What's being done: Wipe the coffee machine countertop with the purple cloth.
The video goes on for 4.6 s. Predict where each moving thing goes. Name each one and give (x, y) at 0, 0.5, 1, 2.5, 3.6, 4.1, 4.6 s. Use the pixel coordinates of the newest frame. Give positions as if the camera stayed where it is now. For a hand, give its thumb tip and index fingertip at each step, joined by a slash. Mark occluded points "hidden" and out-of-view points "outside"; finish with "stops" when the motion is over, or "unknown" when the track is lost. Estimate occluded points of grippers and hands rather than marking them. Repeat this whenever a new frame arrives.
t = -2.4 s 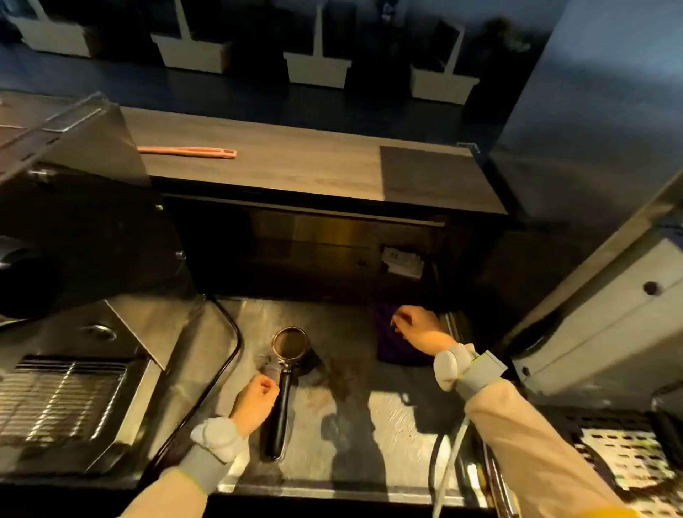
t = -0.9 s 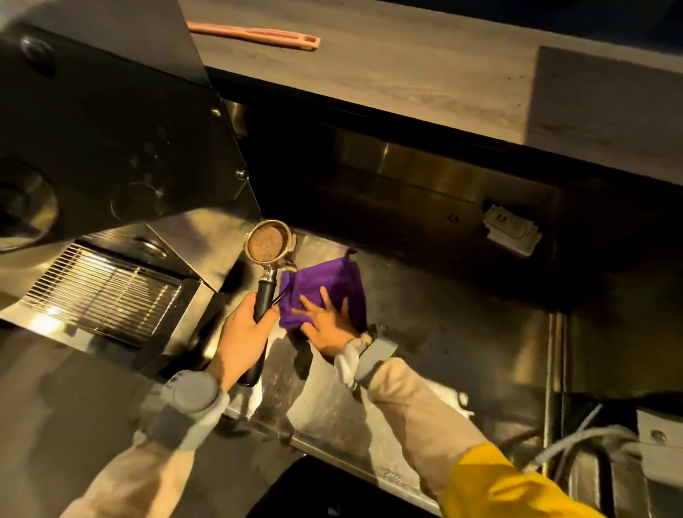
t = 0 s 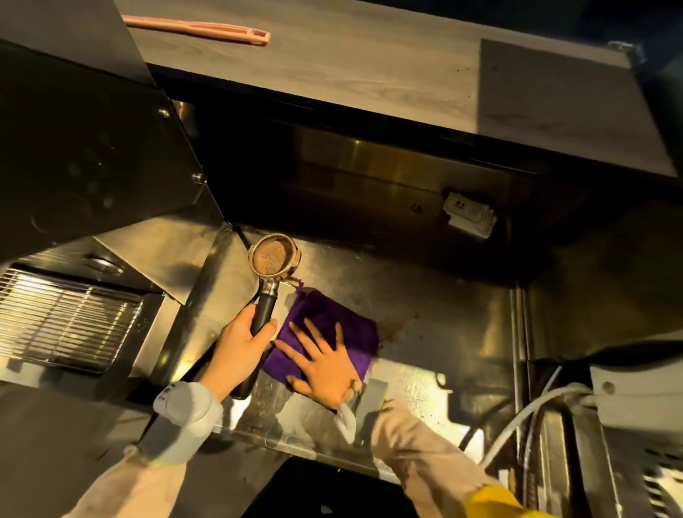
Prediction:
purple cloth: (326, 340) (377, 334) (440, 324) (378, 352) (389, 336) (465, 313) (422, 321)
black-handled portafilter: (265, 303) (269, 303) (285, 306) (288, 320) (298, 317) (293, 311) (306, 313)
left hand: (274, 319)/(271, 324) (280, 319)/(276, 323) (294, 322)/(290, 329) (297, 336)/(292, 339) (305, 333)/(299, 341) (301, 328)/(296, 333) (312, 329)/(307, 338)
right hand: (289, 382)/(285, 353) (359, 382)/(350, 350) (421, 318)/(428, 297) (354, 412)/(349, 366) (365, 372)/(362, 342) (437, 308)/(447, 288) (389, 332)/(390, 303)

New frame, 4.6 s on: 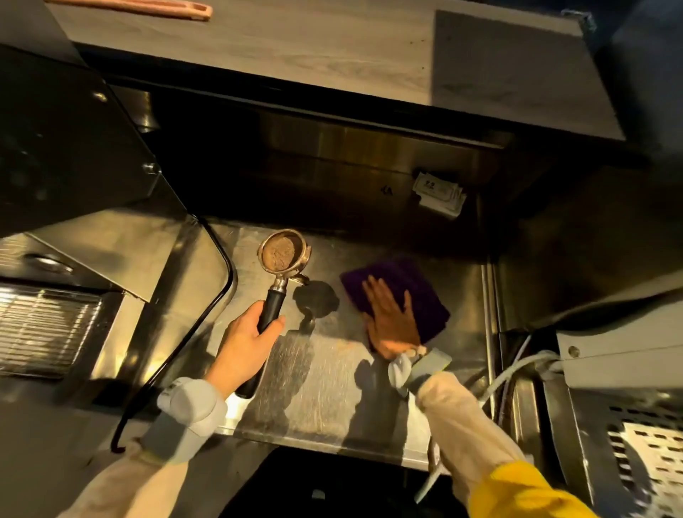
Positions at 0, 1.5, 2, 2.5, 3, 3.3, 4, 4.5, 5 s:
purple cloth: (396, 300) (373, 318) (363, 325) (371, 259) (393, 273) (400, 259) (397, 287) (372, 291) (432, 275)
black-handled portafilter: (274, 299) (274, 293) (274, 287) (255, 284) (272, 281) (276, 278) (284, 278) (296, 257) (309, 267)
left hand: (282, 315)/(276, 324) (282, 309)/(272, 320) (282, 305)/(274, 313) (263, 301)/(256, 310) (280, 297)/(269, 305) (283, 295)/(270, 304) (289, 296)/(276, 304) (303, 276)/(295, 281) (316, 283)/(310, 283)
right hand: (364, 314)/(364, 285) (346, 353)/(340, 327) (330, 359)/(329, 328) (332, 267)/(342, 239) (357, 280)/(370, 253) (363, 267)/(375, 245) (368, 310)/(379, 282) (348, 325)/(347, 294) (400, 273)/(407, 246)

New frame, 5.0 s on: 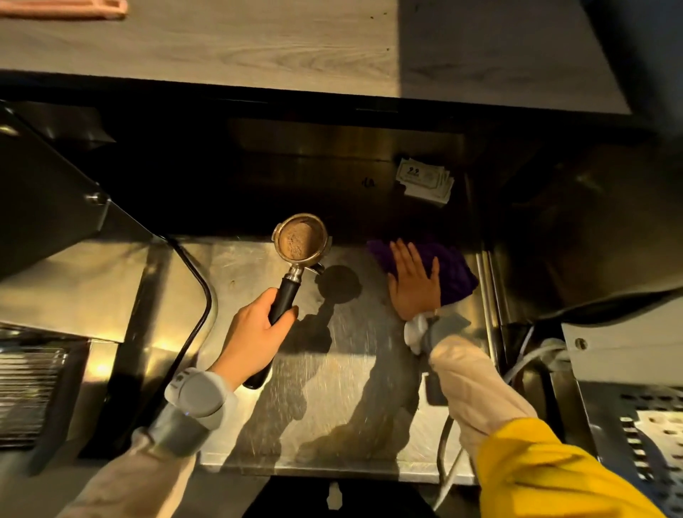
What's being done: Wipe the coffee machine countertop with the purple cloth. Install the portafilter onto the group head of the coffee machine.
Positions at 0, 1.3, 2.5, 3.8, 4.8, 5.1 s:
purple cloth: (425, 271) (449, 269) stops
black-handled portafilter: (287, 290) (384, 375) outside outside outside outside
left hand: (297, 307)/(290, 308) (387, 400)/(377, 394) outside outside outside outside
right hand: (390, 275)/(394, 245) (418, 376)/(400, 359) outside outside outside outside

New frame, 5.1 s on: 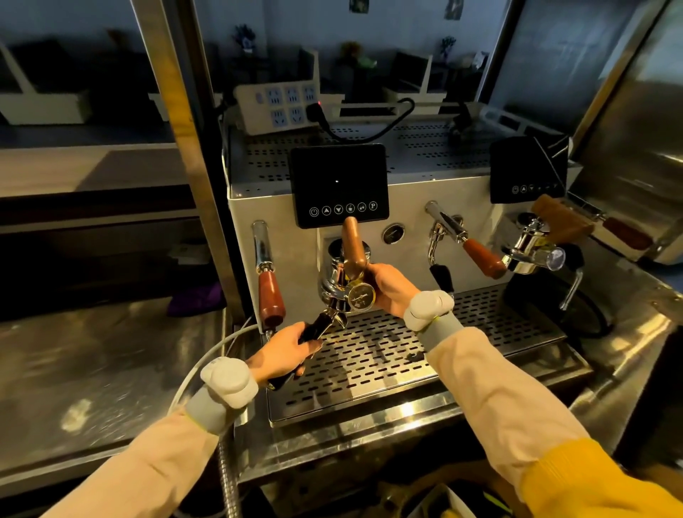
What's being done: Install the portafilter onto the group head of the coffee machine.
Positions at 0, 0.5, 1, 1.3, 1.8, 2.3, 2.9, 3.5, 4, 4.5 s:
black-handled portafilter: (318, 327) (316, 323) (318, 324) (319, 326) (319, 325) (327, 324) (317, 327) (317, 325) (331, 326) (343, 331)
left hand: (321, 340)/(319, 339) (318, 338)/(314, 338) (321, 338)/(314, 338) (325, 337)/(319, 343) (325, 334)/(317, 340) (329, 336)/(323, 339) (321, 342)/(315, 335) (320, 341)/(315, 336) (333, 342)/(328, 337) (359, 353)/(345, 347)
right hand: (361, 270)/(351, 277) (361, 272)/(350, 277) (365, 270)/(356, 276) (365, 268)/(355, 275) (364, 269)/(350, 273) (363, 270)/(349, 275) (362, 268)/(347, 274) (364, 267)/(350, 274) (364, 270)/(350, 270) (364, 271)/(369, 258)

